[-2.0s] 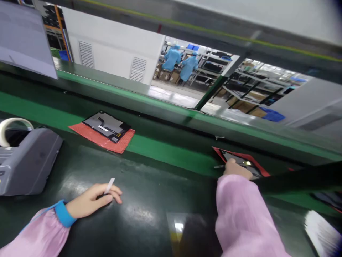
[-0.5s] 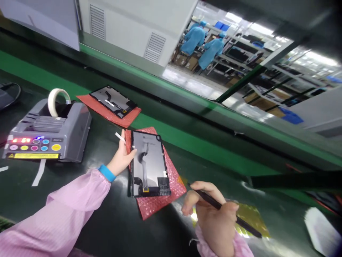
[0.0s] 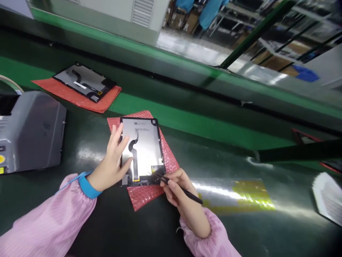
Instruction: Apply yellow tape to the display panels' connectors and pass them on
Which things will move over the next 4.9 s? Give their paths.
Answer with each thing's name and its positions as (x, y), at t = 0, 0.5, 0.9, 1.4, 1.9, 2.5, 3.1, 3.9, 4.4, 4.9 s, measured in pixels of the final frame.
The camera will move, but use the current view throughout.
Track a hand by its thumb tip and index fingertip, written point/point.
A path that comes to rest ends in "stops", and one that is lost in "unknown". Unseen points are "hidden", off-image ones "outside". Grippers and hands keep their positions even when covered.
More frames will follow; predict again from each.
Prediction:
display panel with flex cable: (142, 151) (142, 147) (142, 145) stops
black tweezers: (181, 189) (172, 184) (168, 181) stops
white tape strip: (109, 152) (121, 182) (120, 185) (120, 180) (120, 180) (120, 179) (121, 178) (121, 177) (122, 180) (122, 181)
small yellow tape piece: (155, 171) (144, 180) (139, 179) stops
left hand: (131, 157)/(130, 136) (132, 174)/(143, 164) (132, 173)/(142, 163) (128, 171)/(142, 153) (126, 168)/(143, 153) (126, 168)/(143, 151) (128, 170)/(143, 150) (130, 171)/(143, 150) (130, 172)/(144, 154) (129, 171)/(143, 156)
right hand: (169, 179)/(169, 182) (159, 180)/(168, 184) (154, 178)/(165, 183) (153, 181)/(163, 184) stops

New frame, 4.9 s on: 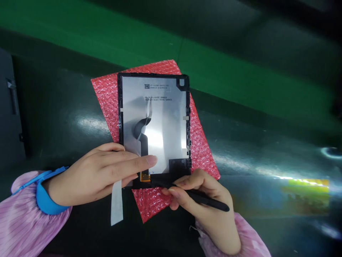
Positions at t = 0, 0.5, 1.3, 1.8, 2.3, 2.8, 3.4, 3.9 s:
white tape strip: (116, 203) (117, 201) (127, 202) (130, 197) (130, 198) (130, 196) (130, 194) (130, 190)
left hand: (131, 173)/(157, 158) (133, 172)/(155, 160) (129, 170)/(154, 166) (122, 168)/(152, 168) (122, 168)/(152, 168) (123, 169)/(152, 167) (123, 169)/(151, 165) (130, 171)/(152, 164)

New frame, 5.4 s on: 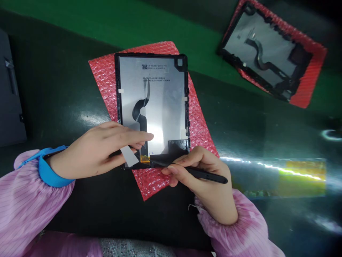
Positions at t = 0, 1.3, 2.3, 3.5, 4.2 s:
display panel with flex cable: (153, 111) (153, 111) (152, 113) (144, 117) (143, 117)
black tweezers: (191, 171) (191, 171) (255, 222) (150, 100) (150, 106)
white tape strip: (129, 156) (130, 158) (166, 246) (116, 102) (118, 107)
left hand: (131, 150)/(151, 142) (130, 149)/(152, 142) (137, 212)/(163, 220) (101, 131)/(130, 131) (102, 132)/(129, 134)
right hand: (167, 167)/(183, 172) (166, 166)/(181, 170) (193, 249)/(184, 223) (131, 111)/(145, 110) (132, 113)/(144, 117)

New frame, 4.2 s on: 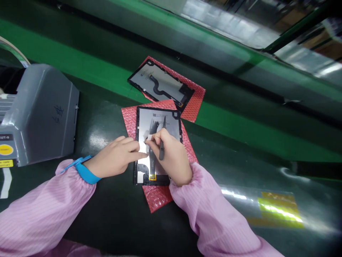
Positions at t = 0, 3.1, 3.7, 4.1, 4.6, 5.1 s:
display panel with flex cable: (159, 146) (226, 96) stops
display panel with flex cable: (161, 86) (140, 177) (170, 192) (163, 186) (160, 179) (160, 177)
red bubble wrap sleeve: (169, 89) (143, 189) (168, 191) stops
black tweezers: (162, 139) (277, 227) (267, 234) outside (198, 253) (194, 253)
white tape strip: (149, 139) (221, 99) stops
small yellow tape piece: hidden hidden (224, 207) (222, 223) (154, 222) (154, 221)
left hand: (126, 153)/(144, 157) (132, 174)/(131, 150) (147, 215)/(157, 198) (140, 231)/(155, 214) (141, 231)/(156, 216) (141, 230)/(154, 220)
right hand: (149, 142)/(159, 146) (277, 214)/(253, 198) (243, 215)/(239, 216) (238, 237)/(240, 244) (172, 237)/(177, 243) (167, 238)/(173, 243)

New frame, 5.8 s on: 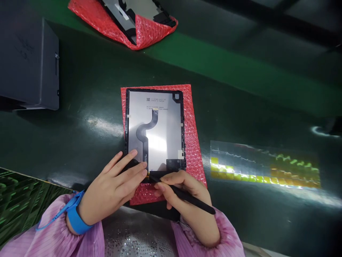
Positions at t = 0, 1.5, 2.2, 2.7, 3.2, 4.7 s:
black tweezers: (183, 195) (183, 195) (183, 194) (223, 195) (226, 195) (155, 129)
white tape strip: hidden hidden hidden hidden outside (135, 131)
left hand: (134, 181)/(146, 172) (134, 181)/(146, 173) (133, 182)/(146, 179) (136, 182)/(153, 173) outside (128, 157)/(137, 146)
right hand: (158, 186)/(164, 188) (157, 185)/(163, 189) (157, 183)/(162, 187) (202, 175)/(207, 181) (204, 175)/(208, 179) (135, 132)/(150, 130)

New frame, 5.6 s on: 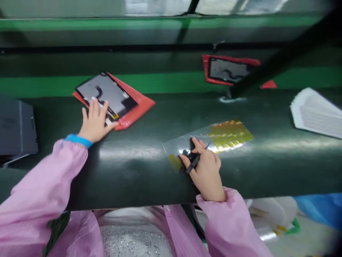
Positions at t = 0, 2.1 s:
display panel with flex cable: (106, 97) (37, 68)
red bubble wrap sleeve: (115, 101) (46, 71)
black tweezers: (197, 158) (183, 161)
left hand: (118, 121)/(106, 101) outside/(15, 188)

